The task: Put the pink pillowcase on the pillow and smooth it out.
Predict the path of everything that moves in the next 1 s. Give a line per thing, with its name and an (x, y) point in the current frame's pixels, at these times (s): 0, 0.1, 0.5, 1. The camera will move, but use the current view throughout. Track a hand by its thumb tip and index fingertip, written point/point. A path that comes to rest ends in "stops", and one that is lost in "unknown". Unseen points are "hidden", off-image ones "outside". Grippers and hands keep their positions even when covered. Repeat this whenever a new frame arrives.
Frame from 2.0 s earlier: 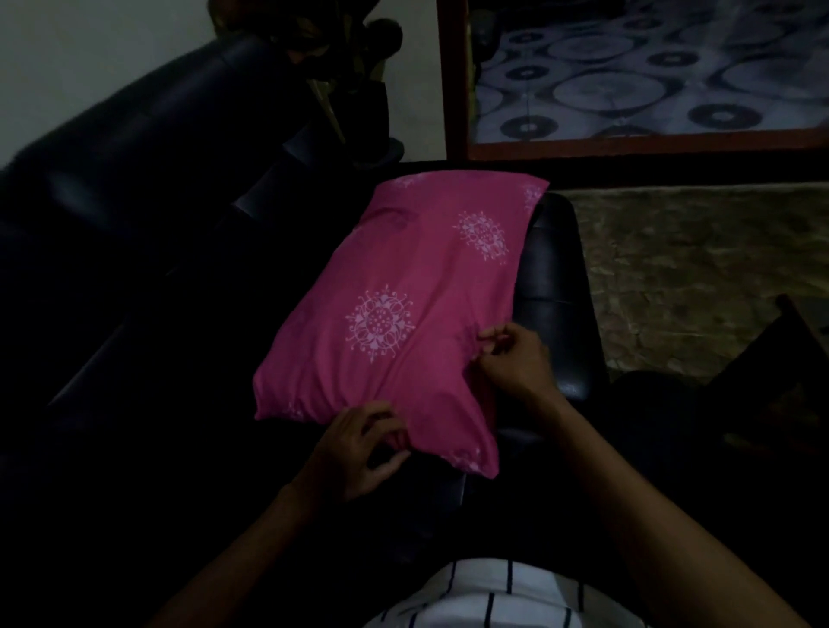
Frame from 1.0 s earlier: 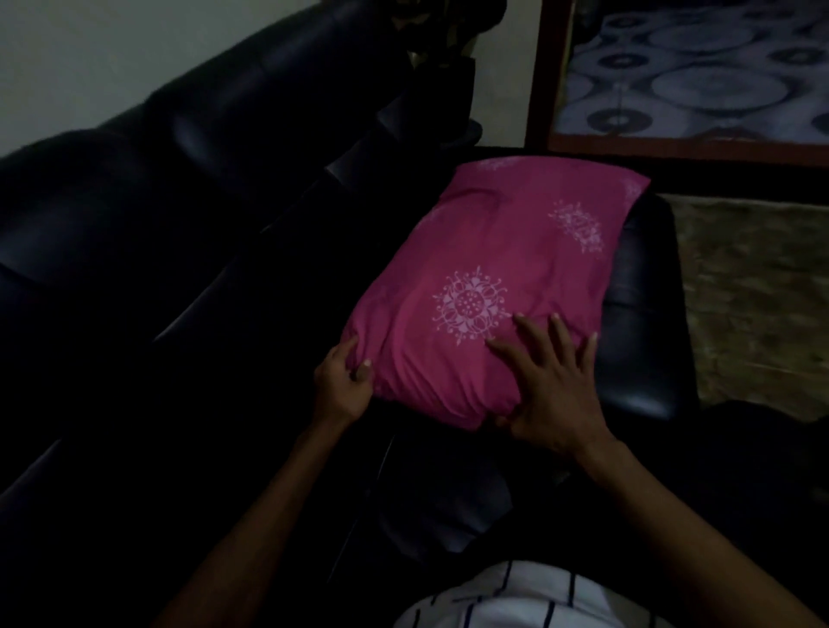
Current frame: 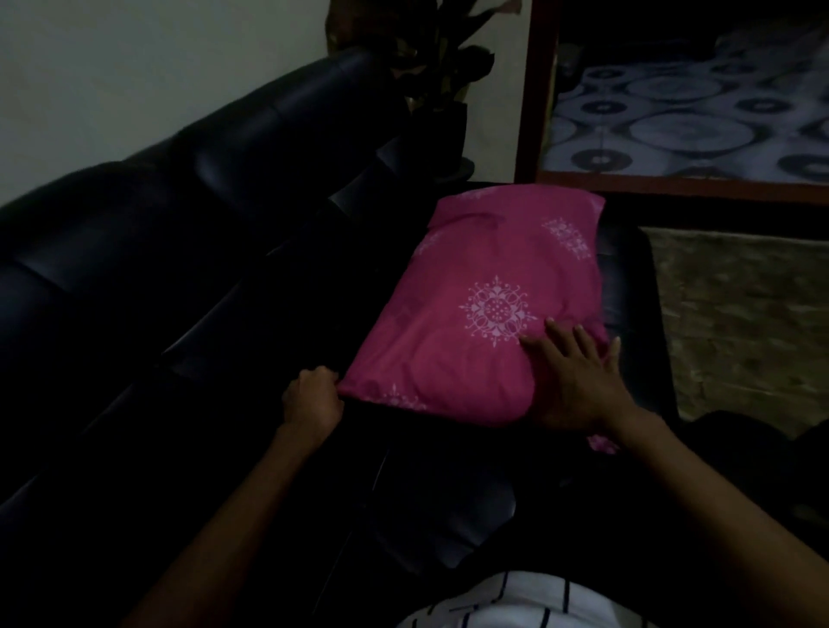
pink pillow with white motifs: (490, 304) (491, 306) (495, 310) (488, 336)
left hand: (330, 395)/(339, 385) (362, 357)/(350, 331) (418, 344)/(374, 336) (396, 338)/(353, 319)
right hand: (518, 418)/(524, 333) (501, 373)/(525, 314) (509, 359)/(585, 317) (495, 365)/(559, 331)

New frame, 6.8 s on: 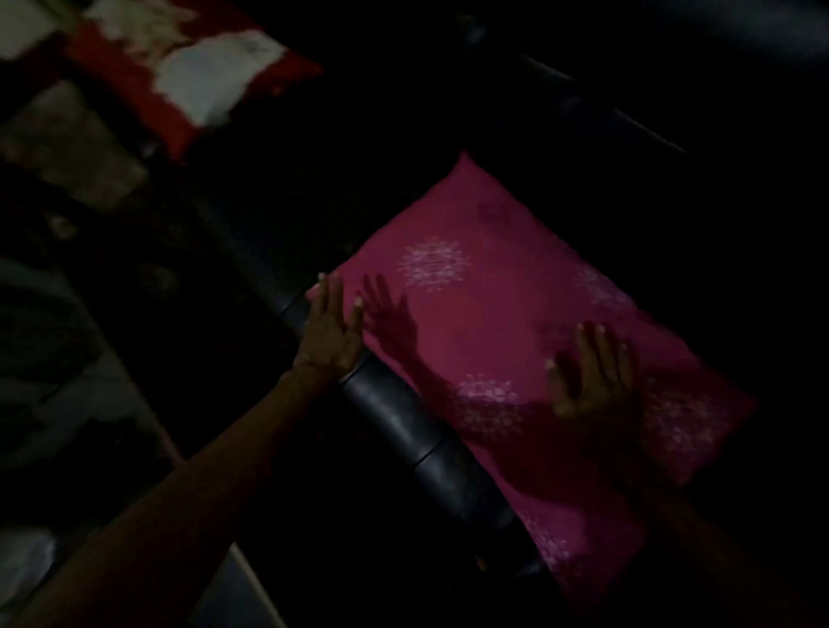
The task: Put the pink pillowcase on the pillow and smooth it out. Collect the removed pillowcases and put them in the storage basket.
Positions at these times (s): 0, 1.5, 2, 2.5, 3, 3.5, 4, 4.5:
left hand: (357, 302)/(333, 279) outside outside unknown
right hand: (556, 360)/(586, 328) outside outside unknown

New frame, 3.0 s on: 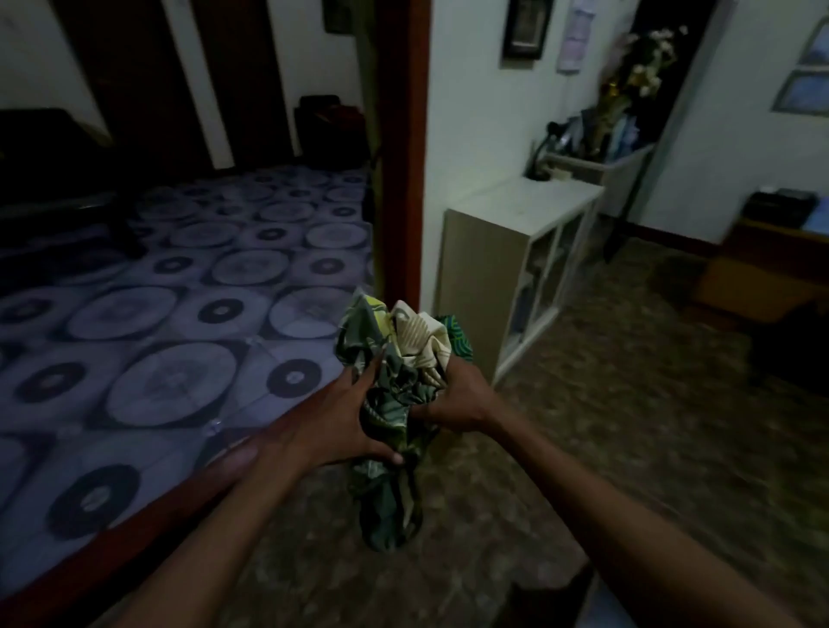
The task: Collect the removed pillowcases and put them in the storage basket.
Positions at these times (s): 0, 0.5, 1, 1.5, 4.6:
bundle of green patterned pillowcases: (398, 386) (180, 323) (26, 255) outside hidden
left hand: (407, 460)/(385, 339) (182, 328)/(158, 287) (23, 254)/(6, 237) outside outside
right hand: (409, 409)/(410, 362) (190, 321)/(184, 282) (26, 270)/(9, 221) outside outside

